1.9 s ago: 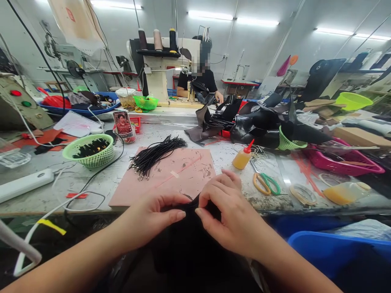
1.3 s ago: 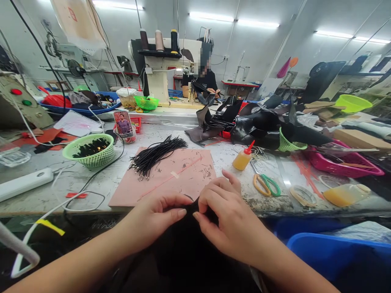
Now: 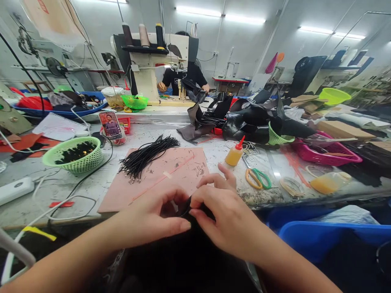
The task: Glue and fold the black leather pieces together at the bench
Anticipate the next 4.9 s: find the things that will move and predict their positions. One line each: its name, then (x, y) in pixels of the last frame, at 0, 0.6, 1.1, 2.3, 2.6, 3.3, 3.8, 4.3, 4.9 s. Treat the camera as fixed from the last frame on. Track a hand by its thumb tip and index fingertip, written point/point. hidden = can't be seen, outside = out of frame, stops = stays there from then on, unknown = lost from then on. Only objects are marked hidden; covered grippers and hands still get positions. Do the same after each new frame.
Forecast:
black leather boot upper: (186, 248) (186, 241) (185, 232) (187, 233) (187, 232) (187, 233) (186, 233) (181, 239) (180, 237)
left hand: (187, 220)/(188, 213) (185, 210)/(186, 208) (183, 210)/(190, 205) (191, 198)/(189, 207) (188, 199)/(190, 206) (191, 196)/(185, 209) (188, 197)/(185, 209) (182, 199)/(186, 200) (181, 199)/(182, 200)
right hand: (201, 206)/(196, 211) (204, 198)/(197, 203) (203, 198)/(201, 186) (196, 196)/(203, 199) (201, 194)/(200, 198) (198, 194)/(198, 196) (194, 193)/(198, 196) (187, 205)/(190, 209) (187, 203)/(192, 214)

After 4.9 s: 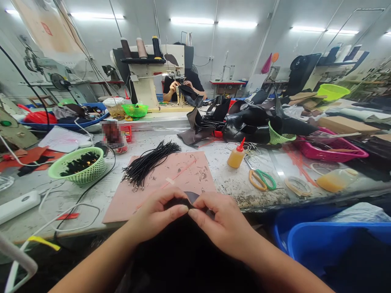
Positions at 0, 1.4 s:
black leather boot upper: (186, 246) (192, 228)
right hand: (192, 210)/(197, 221) (194, 186)/(202, 201)

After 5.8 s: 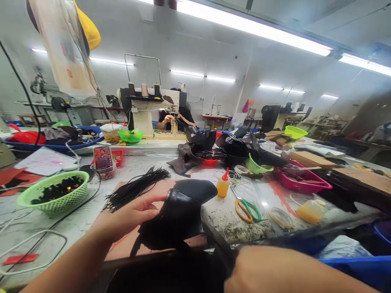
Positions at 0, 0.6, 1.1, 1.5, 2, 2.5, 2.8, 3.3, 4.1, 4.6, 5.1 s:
black leather boot upper: (177, 213) (175, 248) (163, 251) (151, 269) (149, 280) (149, 281) (148, 280) (148, 282) (150, 282) (151, 284) (150, 280)
left hand: (161, 214)/(170, 200) (162, 243)/(171, 234) (154, 219)/(159, 228) (150, 224)/(155, 236) (147, 228)/(145, 247) (148, 225)/(149, 243) (148, 225)/(150, 241) (146, 229)/(152, 239) (149, 228)/(157, 237) (150, 231)/(159, 237) (153, 232)/(163, 226)

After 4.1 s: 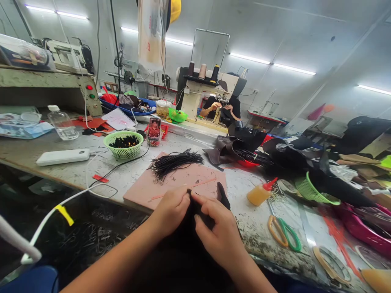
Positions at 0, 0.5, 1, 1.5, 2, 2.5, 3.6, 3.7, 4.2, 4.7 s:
black leather boot upper: (186, 234) (186, 236) (187, 233) (186, 232) (186, 233) (193, 229) (192, 221) (193, 225) (205, 231) (205, 232)
left hand: (189, 193)/(194, 204) (190, 196)/(195, 205) (194, 199)/(202, 198) (193, 196)/(202, 200) (194, 197)/(203, 202) (193, 198)/(201, 200) (189, 196)/(188, 198) (192, 201)/(189, 199) (200, 199)/(203, 191) (201, 198)/(203, 193)
right hand: (201, 217)/(204, 225) (201, 217)/(199, 223) (204, 209)/(201, 216) (204, 213)/(202, 221) (205, 214)/(200, 221) (206, 209)/(201, 204) (212, 232)/(201, 236) (210, 221)/(199, 224) (210, 198)/(211, 203) (212, 197)/(213, 203)

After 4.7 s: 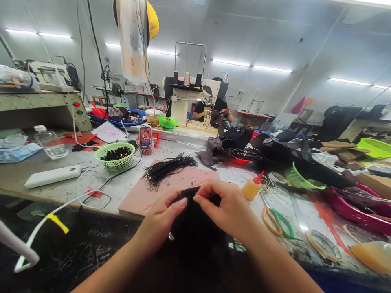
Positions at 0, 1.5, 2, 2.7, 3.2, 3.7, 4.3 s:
left hand: (188, 199)/(191, 194) (187, 198)/(189, 196) (190, 198)/(198, 196) (191, 198)/(191, 196) (193, 203)/(201, 200) (196, 199)/(200, 203) (194, 197)/(202, 199)
right hand: (199, 197)/(200, 202) (205, 195)/(205, 201) (203, 196)/(202, 197) (206, 193)/(202, 189) (210, 193)/(206, 193) (207, 195)/(200, 201) (213, 193)/(206, 191)

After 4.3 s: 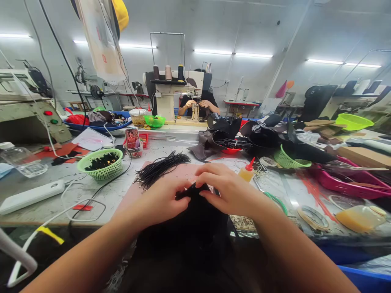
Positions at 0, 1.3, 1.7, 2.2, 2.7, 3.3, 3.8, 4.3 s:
black leather boot upper: (192, 226) (192, 221) (192, 220) (191, 218) (191, 219) (189, 223) (184, 228) (190, 244)
left hand: (186, 198)/(195, 198) (185, 194)/(192, 194) (186, 193)/(193, 194) (193, 191)/(191, 195) (188, 192)/(191, 197) (188, 199)/(195, 200) (160, 208)/(167, 208) (176, 260)/(190, 238)
right hand: (205, 190)/(197, 190) (196, 186)/(196, 176) (192, 189)/(193, 175) (193, 183)/(193, 179) (191, 186)/(195, 185) (188, 187)/(193, 191) (221, 189)/(215, 189) (183, 219)/(201, 225)

